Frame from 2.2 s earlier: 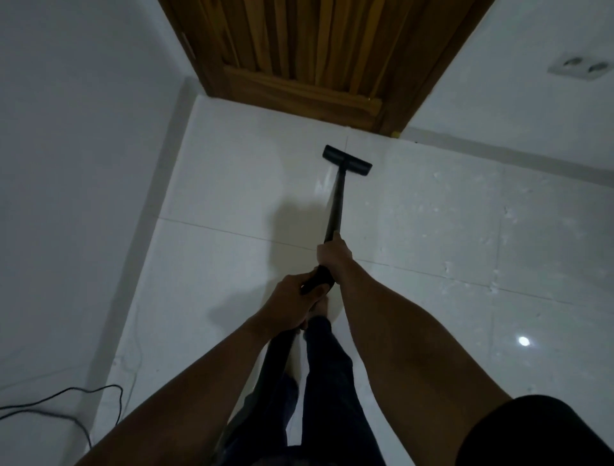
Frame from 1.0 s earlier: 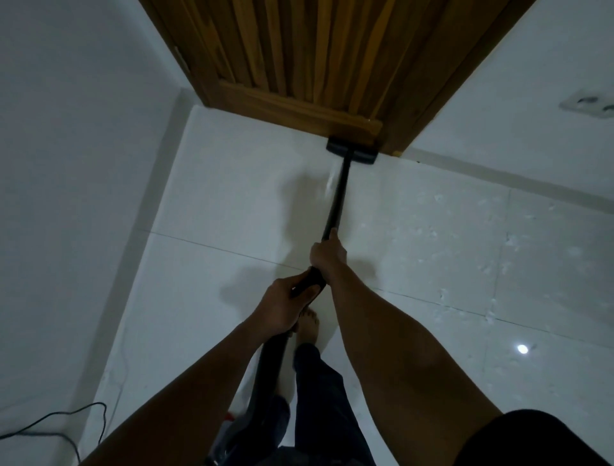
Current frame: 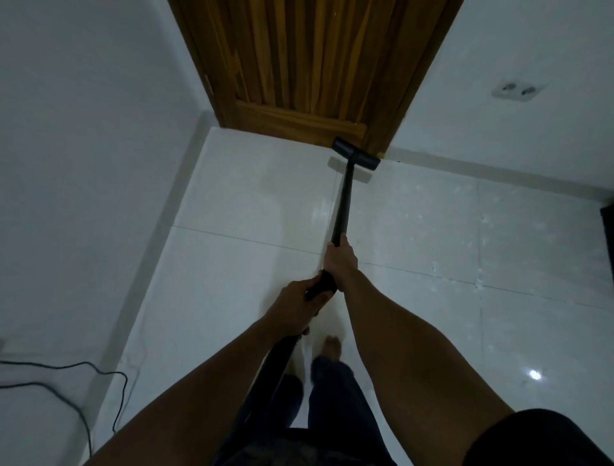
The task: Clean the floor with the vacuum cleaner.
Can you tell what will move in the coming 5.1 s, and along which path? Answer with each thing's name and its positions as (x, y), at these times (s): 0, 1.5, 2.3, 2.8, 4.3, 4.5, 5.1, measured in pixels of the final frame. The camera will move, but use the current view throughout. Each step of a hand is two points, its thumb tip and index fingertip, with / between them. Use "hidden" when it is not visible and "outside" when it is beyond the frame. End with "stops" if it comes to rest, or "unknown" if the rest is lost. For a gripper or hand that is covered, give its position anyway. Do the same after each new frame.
black vacuum wand with floor nozzle: (343, 208) outside outside outside outside outside (390, 441)
red and black vacuum canister: hidden outside outside (224, 464) stops
left hand: (330, 289)/(331, 289) outside outside outside outside outside outside
right hand: (333, 243)/(345, 234) outside outside outside outside outside outside/(390, 458)

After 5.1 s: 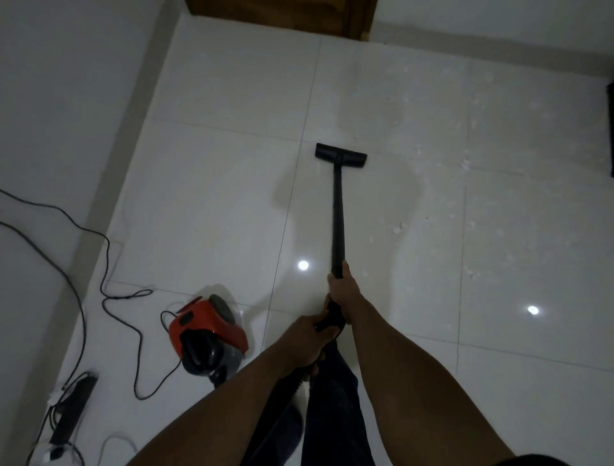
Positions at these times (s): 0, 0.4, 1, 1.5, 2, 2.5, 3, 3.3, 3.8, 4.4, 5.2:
black vacuum wand with floor nozzle: (338, 223) (353, 145) (345, 60) outside outside outside (357, 18) (365, 87) (388, 250) outside outside
red and black vacuum canister: (207, 336) (207, 336) (207, 336) (207, 336) (207, 336) (207, 336) (207, 336) (207, 336) (215, 306) (223, 324) (228, 345)
left hand: (336, 323)/(337, 313) (359, 221)/(357, 216) (339, 110)/(339, 113) (352, 36)/(349, 45) (354, 27)/(353, 34) (356, 21)/(353, 31) (339, 94)/(340, 96) (338, 177)/(342, 172) (364, 378)/(367, 354) outside outside
right hand: (330, 274)/(345, 260) (346, 200)/(359, 188) (336, 113)/(346, 108) (346, 53)/(357, 51) (351, 40)/(363, 37) (350, 33)/(363, 31) (344, 77)/(358, 77) (345, 150)/(361, 144) (362, 299)/(380, 282) outside outside

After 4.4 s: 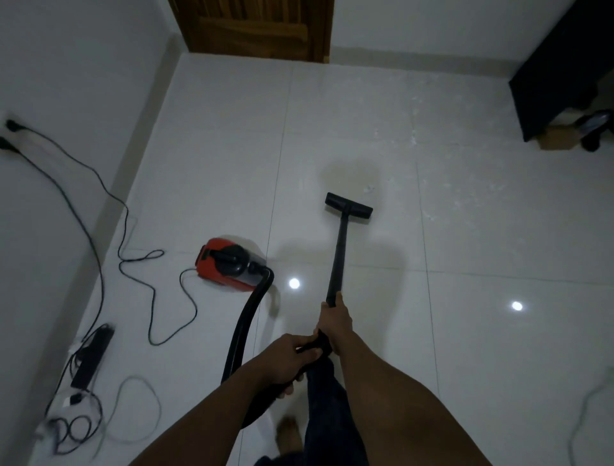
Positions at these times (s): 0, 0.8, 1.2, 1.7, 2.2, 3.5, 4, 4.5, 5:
black vacuum wand with floor nozzle: (339, 259) (343, 319) (366, 268) (368, 211) (355, 140) (353, 23) (355, 6) stops
red and black vacuum canister: (228, 263) (233, 283) (234, 277) (234, 277) (234, 277) hidden hidden hidden hidden
left hand: (320, 345)/(320, 336) (332, 427)/(333, 413) (358, 348)/(354, 338) (368, 276)/(359, 286) (355, 184)/(352, 189) (352, 38)/(350, 50) (355, 22)/(354, 32) (354, 19)/(350, 29) (350, 41)/(348, 53)
right hand: (325, 303)/(340, 290) (328, 359)/(345, 344) (352, 311)/(368, 295) (362, 249)/(372, 236) (349, 178)/(359, 171) (348, 56)/(356, 57) (350, 37)/(357, 37) (349, 37)/(357, 37) (350, 45)/(358, 46)

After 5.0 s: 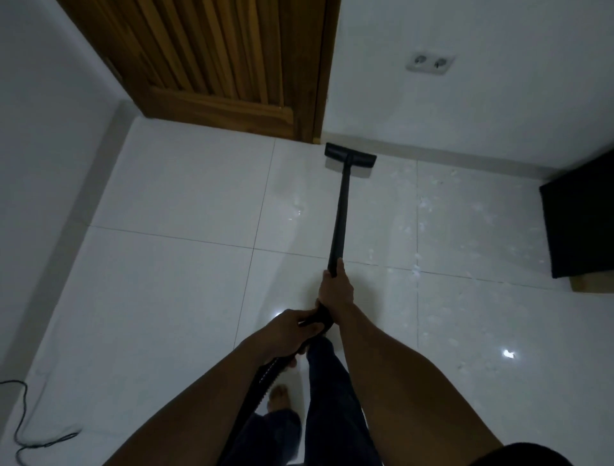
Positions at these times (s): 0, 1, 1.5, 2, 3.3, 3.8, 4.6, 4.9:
black vacuum wand with floor nozzle: (341, 221) outside outside outside outside outside (457, 385) (436, 318)
left hand: (321, 321)/(320, 314) outside outside outside outside outside outside (468, 433)/(441, 416)
right hand: (329, 270)/(343, 257) outside outside outside outside outside (444, 432)/(449, 401) (424, 367)/(430, 343)

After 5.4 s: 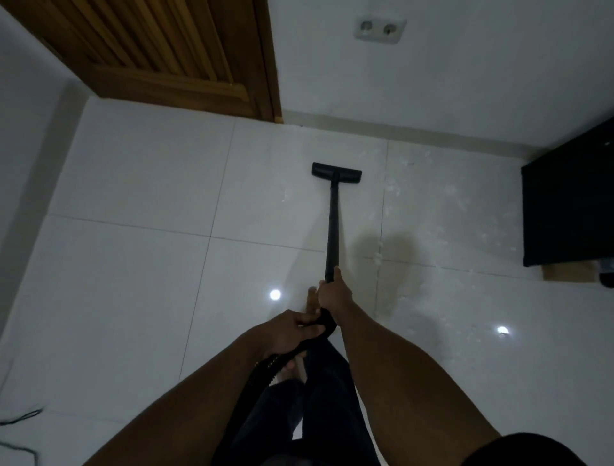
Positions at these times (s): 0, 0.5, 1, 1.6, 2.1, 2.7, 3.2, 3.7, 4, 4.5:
black vacuum wand with floor nozzle: (333, 232) (348, 160) (349, 156) (338, 252) (357, 430) outside outside outside outside outside
left hand: (326, 323)/(322, 311) (345, 230)/(342, 227) (346, 226)/(342, 226) (321, 374)/(317, 354) outside outside outside outside outside outside
right hand: (322, 283)/(338, 264) (338, 213)/(352, 200) (340, 206)/(353, 194) (326, 301)/(340, 287) outside/(356, 444) outside outside outside outside outside

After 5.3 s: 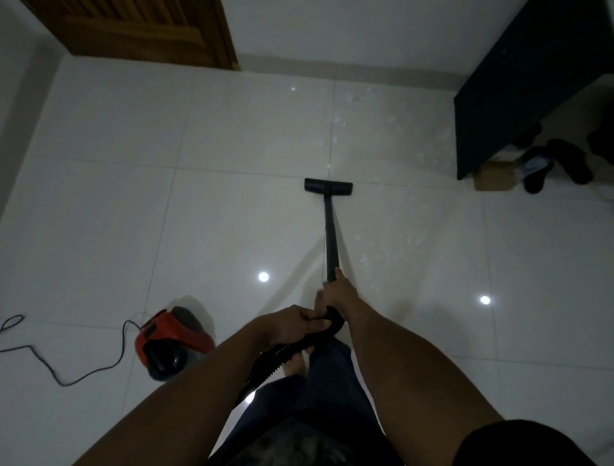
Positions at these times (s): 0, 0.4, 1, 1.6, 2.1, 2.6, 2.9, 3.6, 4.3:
black vacuum wand with floor nozzle: (331, 238) (330, 152) (327, 77) (332, 37) (336, 33) (334, 60) (344, 106) (368, 310) outside
red and black vacuum canister: (174, 342) (174, 342) hidden hidden hidden hidden hidden (206, 388) outside
left hand: (330, 320)/(328, 318) (329, 208)/(326, 214) (323, 117)/(320, 128) (327, 66)/(325, 81) (333, 67)/(330, 83) (323, 117)/(322, 127) (325, 176)/(325, 178) (350, 444)/(346, 413) outside
right hand: (326, 280)/(340, 264) (323, 196)/(337, 186) (323, 121)/(335, 116) (329, 84)/(339, 80) (332, 74)/(342, 73) (329, 106)/(340, 105) (331, 156)/(347, 149) (351, 356)/(367, 335) outside

